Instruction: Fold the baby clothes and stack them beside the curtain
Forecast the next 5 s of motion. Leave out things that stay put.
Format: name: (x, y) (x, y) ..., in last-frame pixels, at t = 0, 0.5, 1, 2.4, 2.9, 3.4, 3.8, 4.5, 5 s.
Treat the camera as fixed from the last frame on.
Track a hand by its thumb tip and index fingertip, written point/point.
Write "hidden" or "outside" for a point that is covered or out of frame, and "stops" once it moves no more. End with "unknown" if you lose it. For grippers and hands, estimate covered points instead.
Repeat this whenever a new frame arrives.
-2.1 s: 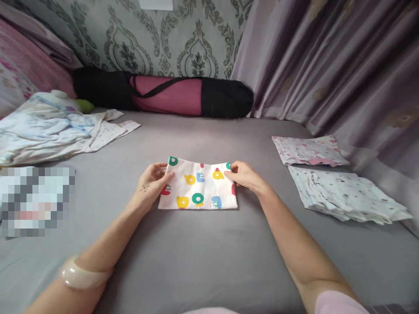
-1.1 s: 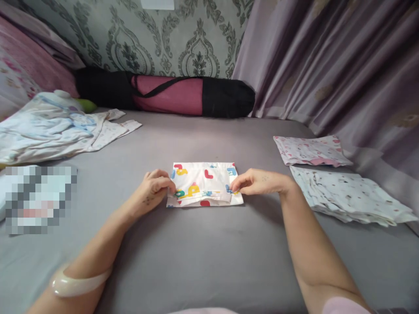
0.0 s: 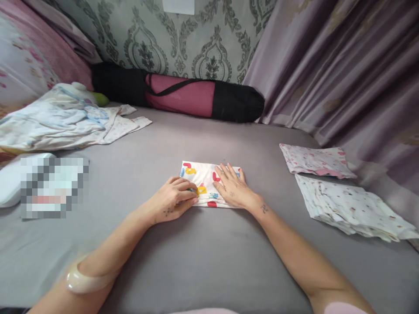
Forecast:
white baby garment with colorful letters: (209, 184) (211, 182) (209, 182) (211, 185) (220, 187) (225, 189) (238, 193) (363, 190) (381, 205)
left hand: (195, 200)/(200, 201) (187, 189)/(184, 197) (174, 174)/(173, 182) (194, 192)/(197, 176) (186, 186)/(185, 175) (192, 184)/(179, 189) (208, 181)/(193, 177) (331, 181)/(318, 169) (343, 207)/(340, 194)
right hand: (215, 182)/(216, 168) (193, 184)/(195, 168) (189, 177)/(191, 170) (221, 185)/(222, 170) (243, 173)/(239, 169) (237, 178)/(245, 190) (238, 182)/(240, 183) (401, 195)/(383, 185) outside

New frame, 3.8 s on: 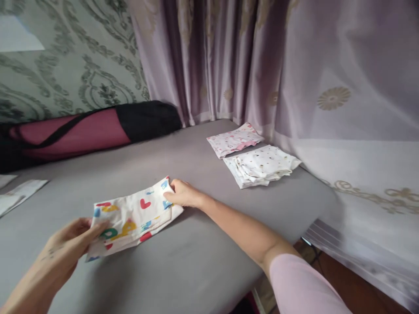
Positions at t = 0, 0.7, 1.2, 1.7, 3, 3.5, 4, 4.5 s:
white baby garment with colorful letters: (134, 218) (236, 155) (263, 157) (258, 162) (265, 158) stops
left hand: (119, 218)/(103, 223) (223, 157)/(220, 149) (252, 168)/(250, 158) (252, 170)/(251, 161) (118, 212)/(119, 215) (74, 233)/(85, 232) outside outside
right hand: (166, 195)/(168, 195) (270, 142)/(262, 140) (302, 147)/(290, 142) (255, 149)/(262, 146) (222, 142)/(220, 148) (169, 184)/(168, 183) (164, 197)/(161, 189) (163, 196)/(161, 188)

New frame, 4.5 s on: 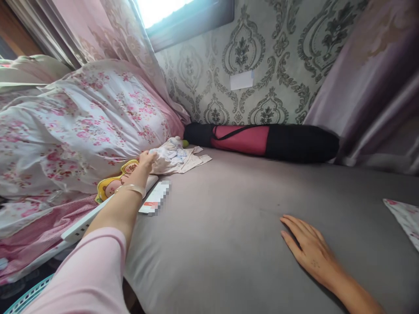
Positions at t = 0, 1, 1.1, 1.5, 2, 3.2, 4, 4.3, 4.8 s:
white baby shirt with blue trim: (168, 157) (245, 194) (247, 194) (243, 194) (247, 198) (244, 196) (258, 210) (258, 211) (263, 209)
left hand: (160, 146)/(158, 145) (239, 162)/(243, 167) (239, 163)/(243, 166) (236, 164)/(235, 167) (256, 179)/(250, 167) (226, 159)/(220, 155) (238, 171)/(236, 174) (239, 171)/(236, 175) (242, 174)/(239, 178)
right hand: (283, 233)/(279, 220) (290, 220)/(284, 224) (285, 201)/(278, 202) (257, 186)/(260, 188) (232, 206)/(225, 194) (295, 192)/(291, 188) (297, 195)/(292, 195) (293, 189)/(289, 189) (300, 185)/(293, 186)

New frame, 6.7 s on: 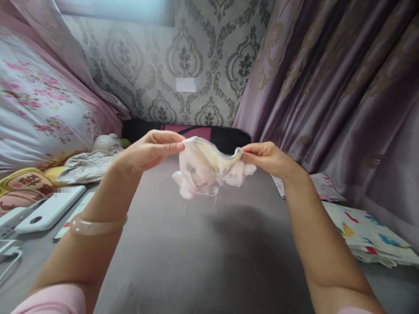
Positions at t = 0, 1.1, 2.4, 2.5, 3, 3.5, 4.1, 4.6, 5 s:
white baby shirt with blue trim: (209, 168) (213, 169) (214, 176) (212, 181) (204, 241) (210, 231) (209, 208) (207, 201) (212, 203)
left hand: (189, 150)/(190, 152) (190, 136)/(190, 140) (189, 144)/(188, 145) (186, 150)/(184, 149) (180, 165)/(175, 168) (194, 186)/(191, 189) (197, 171)/(194, 173) (196, 170)/(195, 168) (225, 181)/(226, 178)
right hand: (238, 155)/(233, 157) (243, 153)/(238, 155) (245, 148)/(239, 149) (244, 153)/(239, 153) (240, 169)/(236, 175) (227, 189)/(226, 192) (224, 176)/(225, 179) (231, 167)/(228, 179) (231, 175)/(231, 182)

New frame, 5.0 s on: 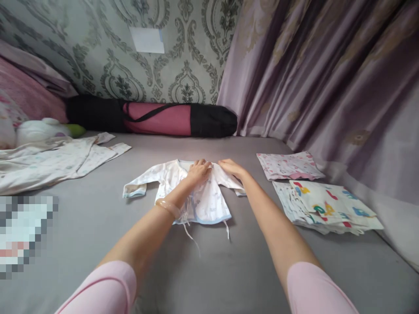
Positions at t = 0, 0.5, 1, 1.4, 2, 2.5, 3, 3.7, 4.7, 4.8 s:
white baby shirt with blue trim: (196, 195) (197, 194) (196, 194) (198, 192) (186, 193) (187, 194) (188, 194) (186, 195) (189, 193) (189, 193)
left hand: (209, 169)/(211, 166) (207, 172)/(208, 164) (204, 172)/(207, 164) (198, 168)/(199, 160) (142, 187)/(133, 185) (123, 181)/(130, 174) (121, 177)/(118, 177) (114, 171)/(114, 171) (137, 177)/(145, 172) (138, 175)/(144, 169)
right hand: (216, 162)/(217, 169) (232, 175)/(237, 175) (244, 171)/(245, 173) (250, 174)/(248, 174) (181, 165)/(183, 167) (186, 165)/(186, 165) (167, 169)/(169, 165) unknown

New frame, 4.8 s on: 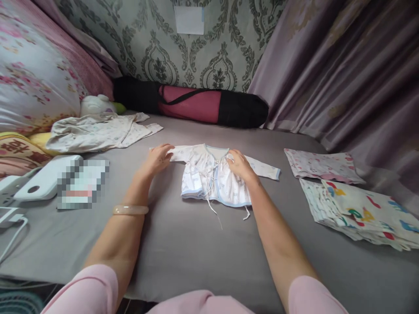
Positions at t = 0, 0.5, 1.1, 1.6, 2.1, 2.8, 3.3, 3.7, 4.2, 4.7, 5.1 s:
left hand: (171, 152)/(175, 149) (199, 183)/(198, 185) (208, 189)/(207, 185) (203, 185)/(206, 185) (217, 181)/(219, 185) (200, 178)/(199, 180) (193, 196)/(190, 183) (187, 193)/(186, 185) (181, 193)/(184, 192) (177, 195)/(181, 194) (189, 196)/(187, 188)
right hand: (229, 158)/(228, 151) (215, 183)/(218, 189) (222, 187)/(218, 189) (222, 178)/(220, 176) (220, 171)/(217, 166) (209, 176)/(209, 172) (243, 174)/(244, 179) (240, 193)/(247, 205) (245, 200)/(253, 207) (246, 203)/(255, 208) (246, 214)/(255, 221)

